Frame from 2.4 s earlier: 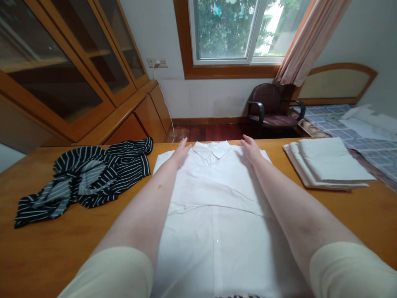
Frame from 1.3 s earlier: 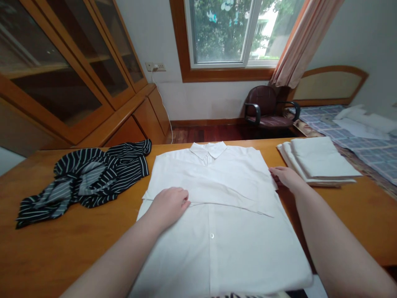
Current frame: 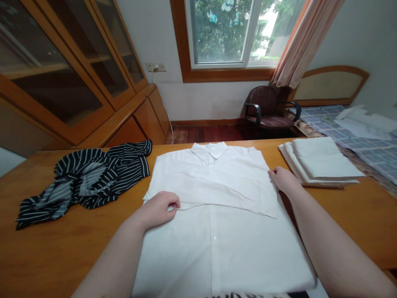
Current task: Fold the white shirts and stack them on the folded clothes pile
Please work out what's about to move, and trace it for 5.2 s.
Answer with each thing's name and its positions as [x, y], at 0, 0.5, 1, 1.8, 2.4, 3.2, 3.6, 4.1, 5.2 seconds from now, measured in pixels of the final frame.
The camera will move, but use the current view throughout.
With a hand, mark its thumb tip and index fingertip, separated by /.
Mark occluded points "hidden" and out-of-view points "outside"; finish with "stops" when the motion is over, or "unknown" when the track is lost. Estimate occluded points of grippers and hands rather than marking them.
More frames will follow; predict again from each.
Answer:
left hand: [175, 208]/[178, 211] [175, 192]/[174, 179] [145, 183]/[145, 185] [148, 184]/[145, 186] [152, 181]/[152, 177] [172, 185]/[164, 173] [157, 161]/[156, 164] [159, 162]/[158, 162] [159, 158]/[158, 158]
right hand: [269, 171]/[272, 176] [258, 174]/[258, 163] [255, 176]/[253, 169] [253, 179]/[260, 185] stops

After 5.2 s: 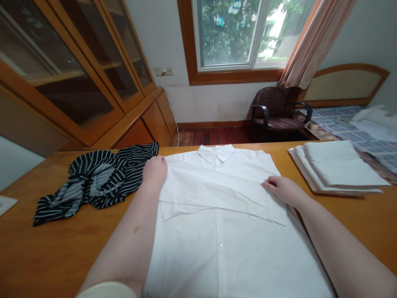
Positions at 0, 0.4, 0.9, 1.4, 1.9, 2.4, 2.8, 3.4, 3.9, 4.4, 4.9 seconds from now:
left hand: [165, 160]/[164, 160] [182, 167]/[170, 160] [166, 156]/[163, 155] [164, 158]/[160, 154] [164, 158]/[165, 155] [164, 160]/[167, 162] [159, 187]/[162, 179] [156, 195]/[151, 196] [157, 197]/[149, 198] [179, 177]/[173, 165] [175, 159]/[175, 159]
right hand: [263, 183]/[268, 189] [262, 184]/[267, 189] [262, 184]/[268, 190] [262, 185]/[268, 190] [266, 184]/[275, 191] [269, 189]/[279, 193] [264, 185]/[273, 193] [264, 186]/[271, 193] [269, 196]/[279, 201] stops

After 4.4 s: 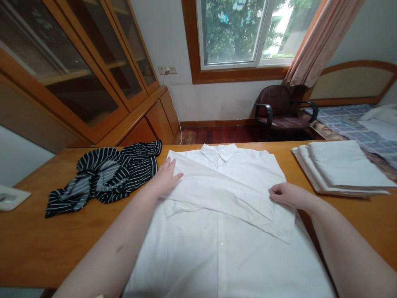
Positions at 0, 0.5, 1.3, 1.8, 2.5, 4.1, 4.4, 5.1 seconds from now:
left hand: [182, 175]/[176, 162] [178, 157]/[177, 157] [167, 153]/[170, 150] [173, 153]/[173, 152] [175, 157]/[171, 156] [172, 156]/[175, 155] [161, 142]/[161, 138] [189, 179]/[184, 163]
right hand: [273, 198]/[279, 202] [273, 198]/[279, 201] [271, 196]/[279, 200] [272, 194]/[282, 199] [266, 193]/[277, 200] [269, 193]/[277, 201] [267, 194]/[274, 203] [267, 196]/[276, 204]

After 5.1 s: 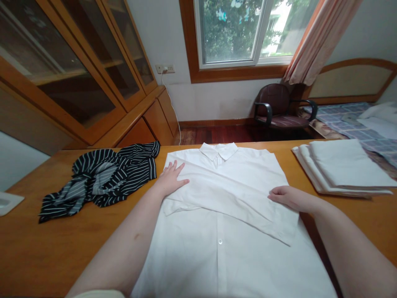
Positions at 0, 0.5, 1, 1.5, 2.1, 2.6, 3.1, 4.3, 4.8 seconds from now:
white collared button-up shirt: [223, 221] [222, 221] [222, 221] [223, 216] stops
left hand: [188, 180]/[183, 164] [160, 181]/[158, 185] [162, 188]/[155, 194] [162, 189]/[154, 193] [162, 191]/[155, 193] [162, 194]/[155, 194] [161, 191]/[153, 197] [162, 184]/[161, 189] [162, 185]/[160, 189]
right hand: [268, 196]/[277, 204] [269, 193]/[276, 199] [189, 172]/[189, 169] [166, 154]/[174, 156] [173, 152]/[173, 155] [173, 152]/[173, 155] [178, 154]/[172, 149] [175, 158]/[172, 148] [171, 159]/[167, 158]

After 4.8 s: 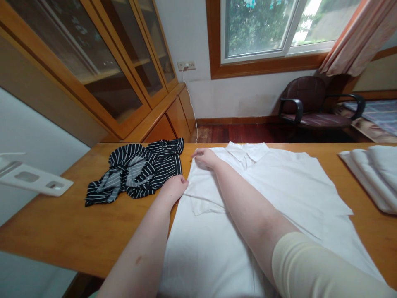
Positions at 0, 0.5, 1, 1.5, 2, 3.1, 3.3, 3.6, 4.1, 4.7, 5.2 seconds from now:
white collared button-up shirt: [256, 223] [256, 223] [256, 224] [254, 225] [251, 228] [251, 228] [251, 228] [250, 230] [251, 228] [251, 228] [251, 224]
left hand: [187, 182]/[185, 187] [187, 182]/[184, 188] [187, 182]/[185, 187] [187, 176]/[186, 176] [211, 193]/[209, 171] [197, 184]/[194, 169] [197, 184]/[194, 168] [197, 183]/[195, 168] [210, 181]/[209, 168] [208, 162]/[208, 158] [201, 155]/[202, 145]
right hand: [196, 157]/[192, 155] [200, 153]/[196, 142] [192, 170]/[184, 165] [192, 160]/[192, 151] [217, 166]/[213, 154] [282, 222]/[273, 192] [293, 205]/[287, 191] [303, 196]/[306, 199] [295, 178]/[298, 164] [292, 160]/[300, 157] [297, 157]/[298, 148]

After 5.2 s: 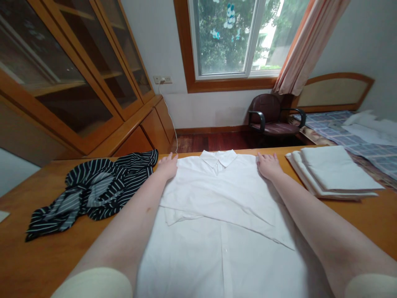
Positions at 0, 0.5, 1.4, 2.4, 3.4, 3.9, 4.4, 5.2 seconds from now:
left hand: [176, 166]/[177, 155] [175, 160]/[175, 160] [171, 197]/[181, 182] [162, 172]/[167, 169] [162, 204]/[170, 195] [163, 182]/[164, 178] [168, 182]/[166, 182] [168, 170]/[169, 179]
right hand: [258, 161]/[259, 153] [261, 162]/[265, 162] [270, 194]/[259, 182] [276, 167]/[273, 162] [292, 202]/[275, 190] [281, 178]/[282, 173] [281, 180]/[278, 184] [273, 171]/[274, 178]

